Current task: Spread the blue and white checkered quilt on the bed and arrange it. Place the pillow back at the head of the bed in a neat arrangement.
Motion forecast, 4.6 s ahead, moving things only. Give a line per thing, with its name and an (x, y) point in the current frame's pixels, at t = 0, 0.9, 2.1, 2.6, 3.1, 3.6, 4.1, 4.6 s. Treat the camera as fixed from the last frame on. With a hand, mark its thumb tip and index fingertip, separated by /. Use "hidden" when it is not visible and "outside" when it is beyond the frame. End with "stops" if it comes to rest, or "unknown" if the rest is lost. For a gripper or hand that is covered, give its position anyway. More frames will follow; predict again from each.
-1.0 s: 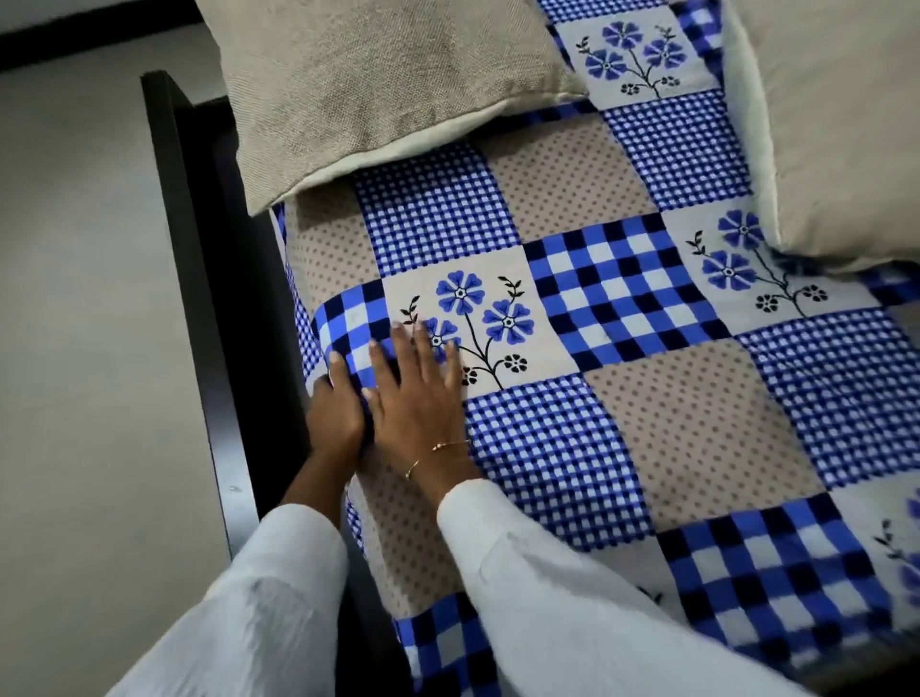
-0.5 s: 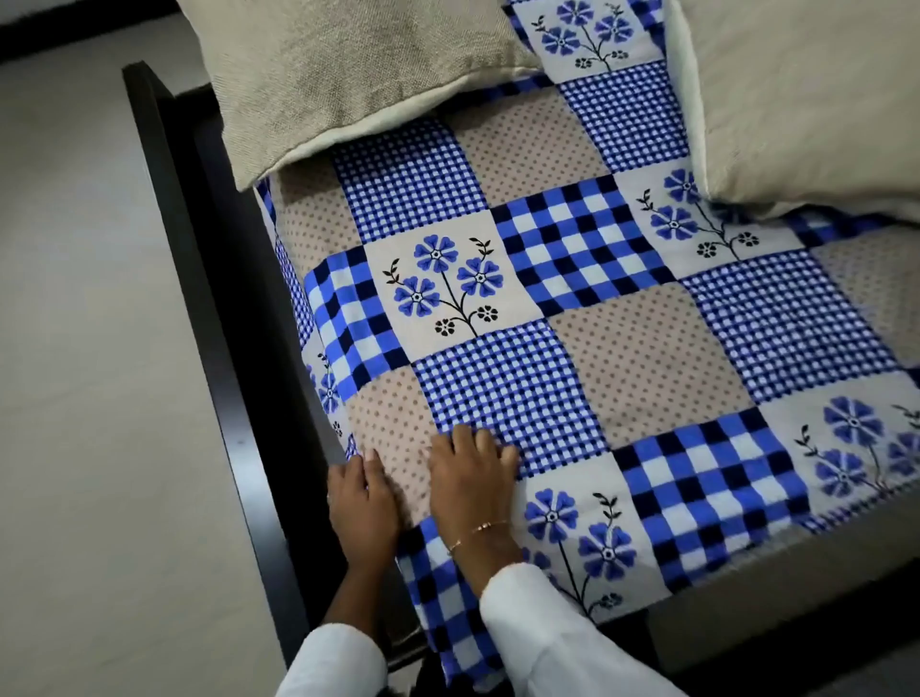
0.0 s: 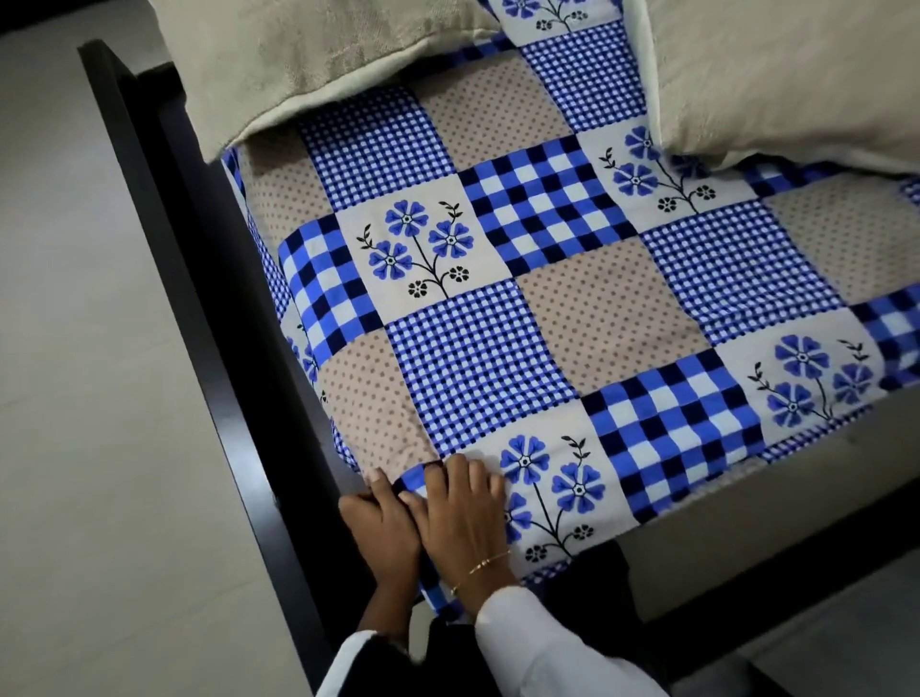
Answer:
blue and white checkered quilt: (561, 273) (604, 274) (687, 149) stops
beige pillow with cream edge: (309, 46) (309, 46) (309, 46) (309, 46) (309, 46) (309, 46) outside outside
beige woven pillow: (783, 72) (783, 72) (785, 51) (554, 238) (501, 289) (462, 251) stops
left hand: (367, 464)/(386, 500) (508, 494)/(510, 461) (761, 70)/(748, 67) (562, 322)/(519, 335) (460, 416)/(362, 493) (376, 101)/(382, 104) (279, 42)/(305, 28) outside
right hand: (410, 479)/(435, 479) (503, 541)/(503, 547) (844, 85)/(798, 101) (660, 294)/(596, 303) (577, 355)/(539, 421) (452, 59)/(434, 108) outside outside

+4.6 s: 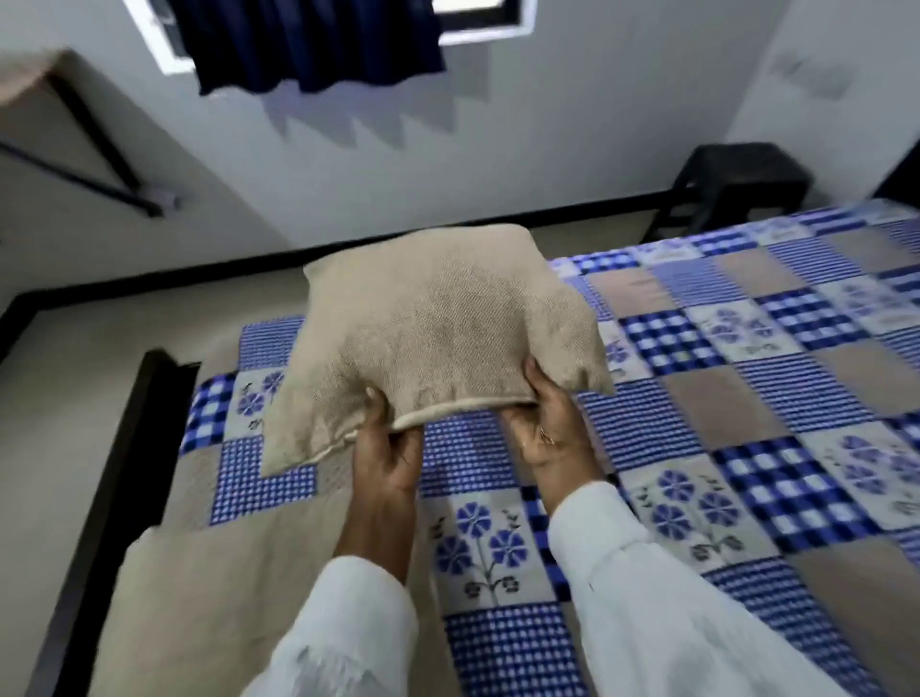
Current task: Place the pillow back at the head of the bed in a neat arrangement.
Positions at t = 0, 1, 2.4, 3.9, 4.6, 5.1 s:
beige pillow with cream edge: (431, 331) outside outside stops
beige woven pillow: (230, 611) (230, 611) (230, 611) (339, 543) outside outside
left hand: (379, 378)/(400, 366) outside outside (314, 600)/(353, 584) outside outside
right hand: (516, 357)/(504, 340) outside outside (426, 511)/(466, 488) outside outside

